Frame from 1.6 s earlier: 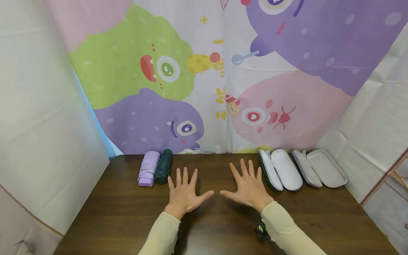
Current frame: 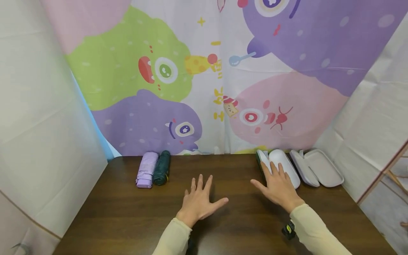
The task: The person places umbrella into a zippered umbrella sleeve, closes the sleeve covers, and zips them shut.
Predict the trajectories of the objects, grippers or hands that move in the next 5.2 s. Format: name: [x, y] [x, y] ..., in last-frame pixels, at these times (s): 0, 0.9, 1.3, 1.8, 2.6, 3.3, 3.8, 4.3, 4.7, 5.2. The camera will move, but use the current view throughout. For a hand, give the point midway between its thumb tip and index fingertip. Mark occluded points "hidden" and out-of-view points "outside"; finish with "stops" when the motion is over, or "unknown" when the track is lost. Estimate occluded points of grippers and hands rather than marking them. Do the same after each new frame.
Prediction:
dark green zippered umbrella case: [278, 169] [278, 169] [278, 169] [278, 169] [278, 169] [275, 170] [271, 171] [265, 173] [258, 177] [250, 181]
left hand: [217, 183] [239, 188] [247, 189] [257, 195] [259, 200] [256, 200] [250, 195] [245, 186] [240, 181] [233, 180]
right hand: [253, 168] [276, 160] [280, 156] [281, 158] [281, 162] [284, 170] [282, 170] [275, 171] [269, 174] [261, 177]

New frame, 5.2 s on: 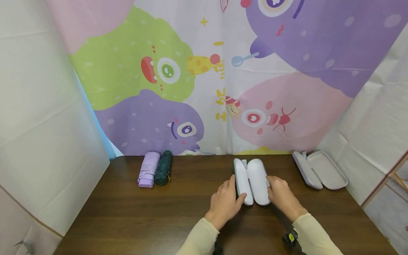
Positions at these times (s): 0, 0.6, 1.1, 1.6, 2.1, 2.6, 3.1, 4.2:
dark green zippered umbrella case: [252, 182] [246, 183] [241, 185] [232, 192] [227, 196] [225, 198] [223, 200] [223, 203]
left hand: [235, 181] [228, 184] [222, 187] [214, 193] [209, 197] [207, 201] [206, 203] [206, 205]
right hand: [264, 178] [258, 180] [255, 184] [246, 192] [241, 195] [239, 197] [238, 199] [236, 190]

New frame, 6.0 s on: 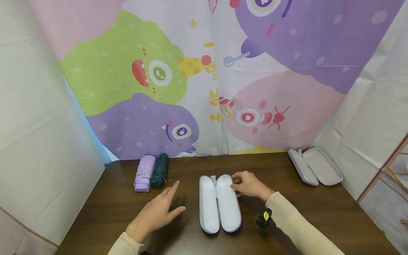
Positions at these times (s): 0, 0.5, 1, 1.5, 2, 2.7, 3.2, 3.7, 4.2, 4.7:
dark green folded umbrella: [159, 171] [159, 171] [159, 171] [159, 171] [161, 170] [162, 171] [164, 173] [165, 175] stops
left hand: [181, 190] [166, 176] [165, 164] [168, 164] [164, 167] [162, 173] [164, 173] [167, 176] stops

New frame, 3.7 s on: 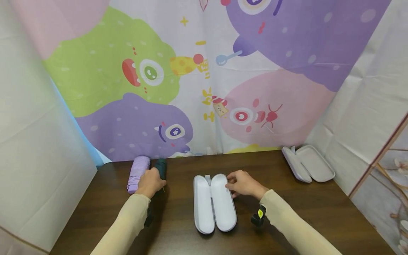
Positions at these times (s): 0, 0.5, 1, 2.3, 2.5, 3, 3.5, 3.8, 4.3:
dark green folded umbrella: [159, 176] [160, 176] [162, 178] [179, 178] [185, 179] [195, 183] [201, 191] [199, 196] [198, 201]
left hand: [161, 177] [163, 177] [163, 179] [178, 174] [183, 175] [194, 176] [200, 183] [199, 188] [201, 200]

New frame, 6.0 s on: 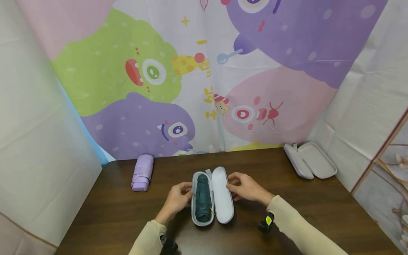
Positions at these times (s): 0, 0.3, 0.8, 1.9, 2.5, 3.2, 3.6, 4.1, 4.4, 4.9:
left hand: [192, 186] [193, 187] [194, 187] [194, 189] [195, 190] [197, 190] [197, 190] [194, 187] [195, 181] [203, 179]
right hand: [223, 181] [222, 177] [223, 177] [217, 181] [212, 183] [208, 186] [207, 186] [204, 187] [202, 186] [206, 176]

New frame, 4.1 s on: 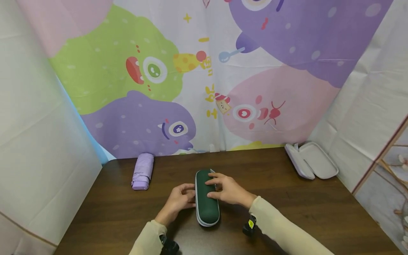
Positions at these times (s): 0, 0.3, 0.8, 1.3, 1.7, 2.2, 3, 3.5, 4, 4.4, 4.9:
left hand: [195, 186] [196, 180] [204, 179] [209, 187] [208, 191] [207, 192] [211, 197] stops
right hand: [204, 186] [203, 185] [207, 176] [214, 175] [214, 178] [210, 182] [213, 186] [213, 188] [214, 191] [213, 194] [215, 196]

